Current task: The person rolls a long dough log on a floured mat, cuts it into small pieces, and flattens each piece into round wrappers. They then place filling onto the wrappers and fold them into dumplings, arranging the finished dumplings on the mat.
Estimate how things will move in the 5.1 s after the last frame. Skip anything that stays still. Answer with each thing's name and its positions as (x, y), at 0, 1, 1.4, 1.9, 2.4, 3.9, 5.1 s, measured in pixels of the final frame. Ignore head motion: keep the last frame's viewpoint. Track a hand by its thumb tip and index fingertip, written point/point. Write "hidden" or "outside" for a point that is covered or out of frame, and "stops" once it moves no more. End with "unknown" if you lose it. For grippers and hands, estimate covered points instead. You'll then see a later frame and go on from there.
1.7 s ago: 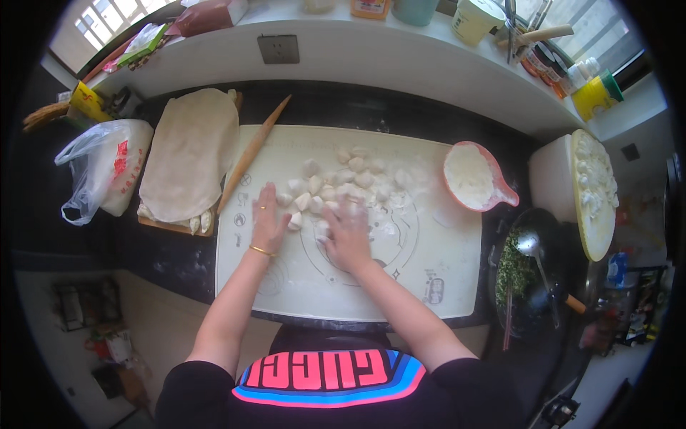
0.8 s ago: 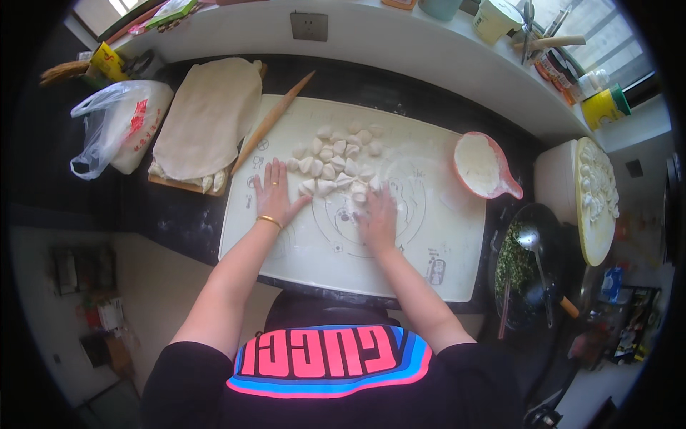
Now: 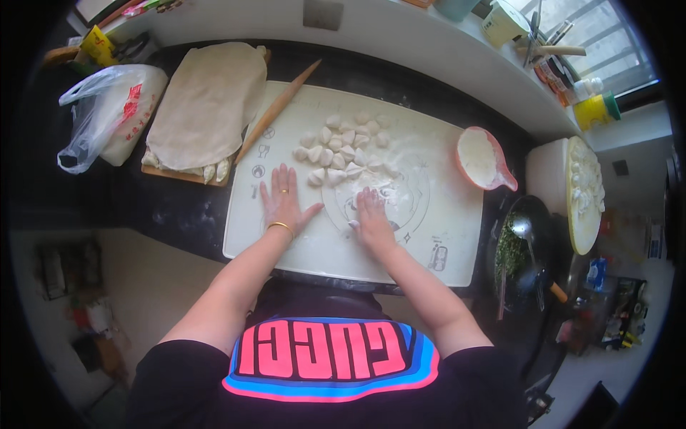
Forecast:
right hand: (350, 225)/(361, 194) (379, 197)/(381, 178) (368, 213)/(379, 186) (358, 211)/(378, 183) (371, 194)/(393, 169) (359, 229)/(377, 197) (385, 206)/(387, 199)

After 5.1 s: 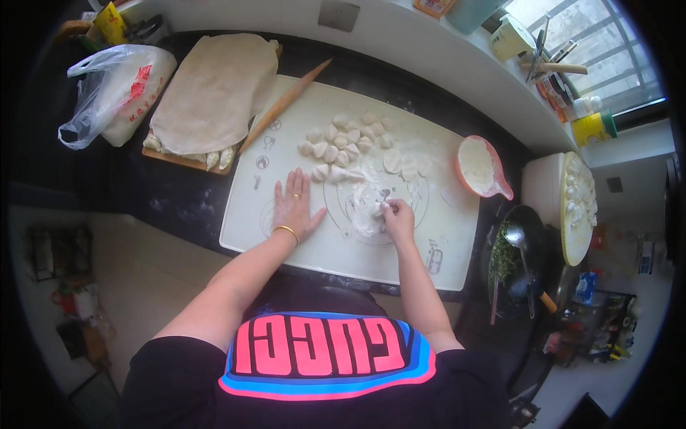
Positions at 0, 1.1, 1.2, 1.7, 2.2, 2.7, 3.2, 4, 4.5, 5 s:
small white dough piece: (384, 205) (403, 188) stops
small white dough piece: (355, 176) (355, 176) (360, 176) (366, 170) (374, 163) (382, 154) stops
small white dough piece: (338, 174) (338, 174) (338, 174) (338, 174) (338, 174) (338, 174) (377, 199) hidden hidden (366, 164)
right hand: (385, 205)/(387, 200) (377, 189)/(392, 167) (366, 182)/(372, 164) (369, 227)/(377, 200) (350, 238)/(364, 203) (344, 184)/(347, 165) (374, 209)/(372, 197) (352, 226)/(368, 197) (352, 229)/(363, 196) (323, 183)/(319, 173)

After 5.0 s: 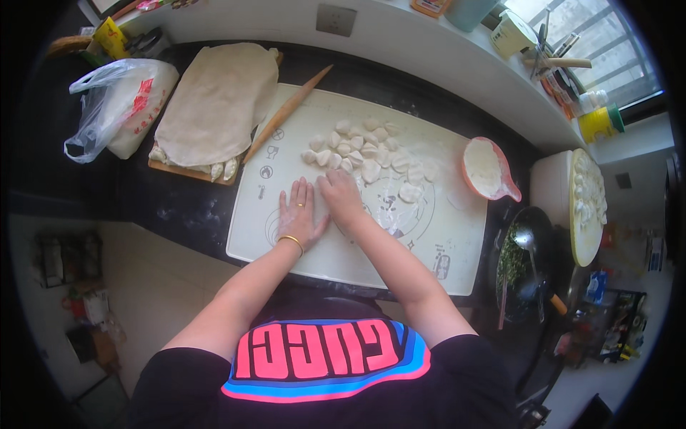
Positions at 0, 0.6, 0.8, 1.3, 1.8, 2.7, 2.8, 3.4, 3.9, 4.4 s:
small white dough piece: (325, 177) (386, 214) (386, 209) (388, 195) (390, 182) stops
small white dough piece: hidden (345, 166) (345, 166) (345, 166) (345, 165) (376, 226) (380, 224) (406, 207) (427, 194) (427, 194)
small white dough piece: hidden hidden hidden hidden hidden (355, 159) (355, 159) (355, 159) (355, 158) (385, 228)
right hand: (327, 191)/(323, 181) (386, 231)/(396, 212) (368, 236)/(380, 207) (359, 242)/(378, 207) (341, 176)/(348, 157) (369, 234)/(381, 210) (359, 242)/(372, 212) (378, 245)/(399, 217) (353, 169)/(359, 156) (385, 237)/(397, 215)

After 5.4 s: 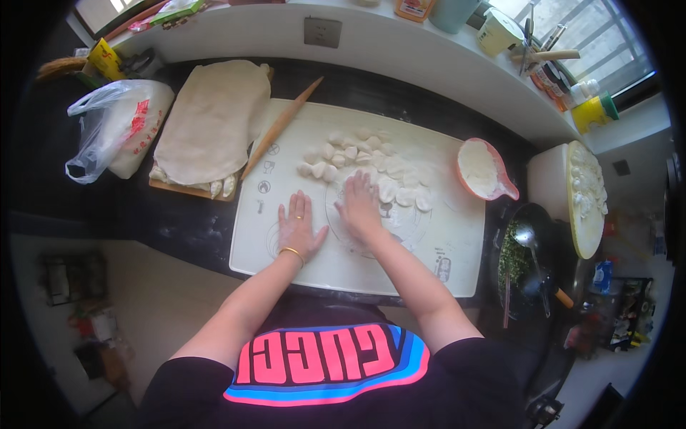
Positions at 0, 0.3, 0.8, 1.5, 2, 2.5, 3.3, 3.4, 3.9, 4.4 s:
small white dough piece: (330, 173) (331, 171) (376, 230) (353, 194) (337, 168) (333, 184) stops
small white dough piece: hidden hidden hidden hidden hidden (339, 155) (370, 195) (374, 200) (391, 223) (433, 219)
right hand: (338, 209)/(350, 180) (327, 179)/(334, 168) (372, 244)/(381, 219) (334, 234)/(334, 205) (338, 172)/(341, 156) (339, 166)/(336, 157) (359, 254)/(372, 219) (359, 249)/(372, 216) (389, 225)/(393, 218) (431, 230)/(447, 223)

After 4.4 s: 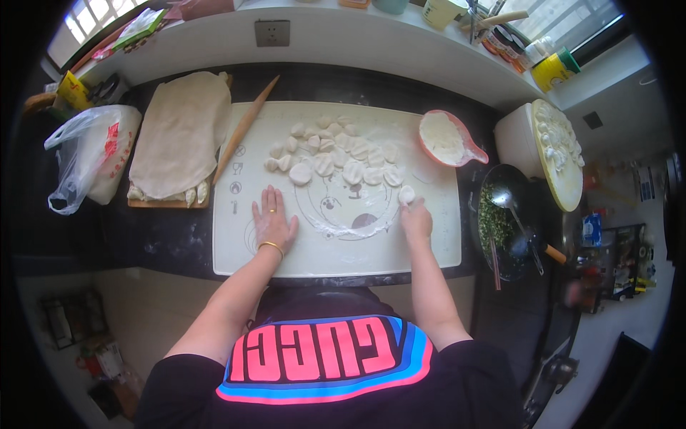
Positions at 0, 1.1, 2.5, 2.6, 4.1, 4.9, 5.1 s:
small white dough piece: hidden (355, 130) hidden hidden (305, 185) stops
small white dough piece: (285, 163) (285, 163) (285, 163) (285, 163) (357, 216) (340, 195) (335, 190)
right hand: (405, 206)/(421, 197) (355, 132)/(360, 124) (337, 229)/(343, 197) (336, 228)/(342, 195) (357, 225)/(361, 199) (330, 231)/(336, 197) (308, 184)/(312, 159)

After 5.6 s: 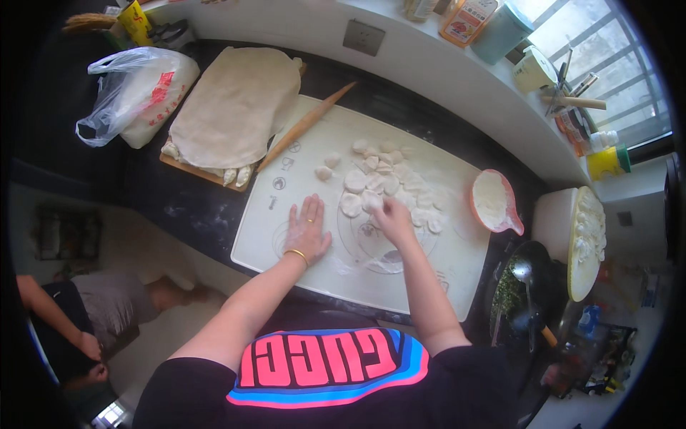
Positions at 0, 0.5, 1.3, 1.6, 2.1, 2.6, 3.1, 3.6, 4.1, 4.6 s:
small white dough piece: (371, 201) (382, 217) stops
small white dough piece: hidden (401, 256) (404, 200) (405, 179) (412, 208) (413, 238) stops
small white dough piece: hidden hidden hidden hidden hidden hidden (380, 262) (372, 233) stops
right hand: (370, 209)/(380, 209) (393, 267)/(409, 247) (392, 247)/(412, 226) (404, 184)/(406, 175) (406, 212)/(412, 200) (368, 270)/(386, 244) (363, 283)/(379, 253) (397, 158)/(404, 151) (397, 251)/(402, 237) (364, 280)/(387, 246)

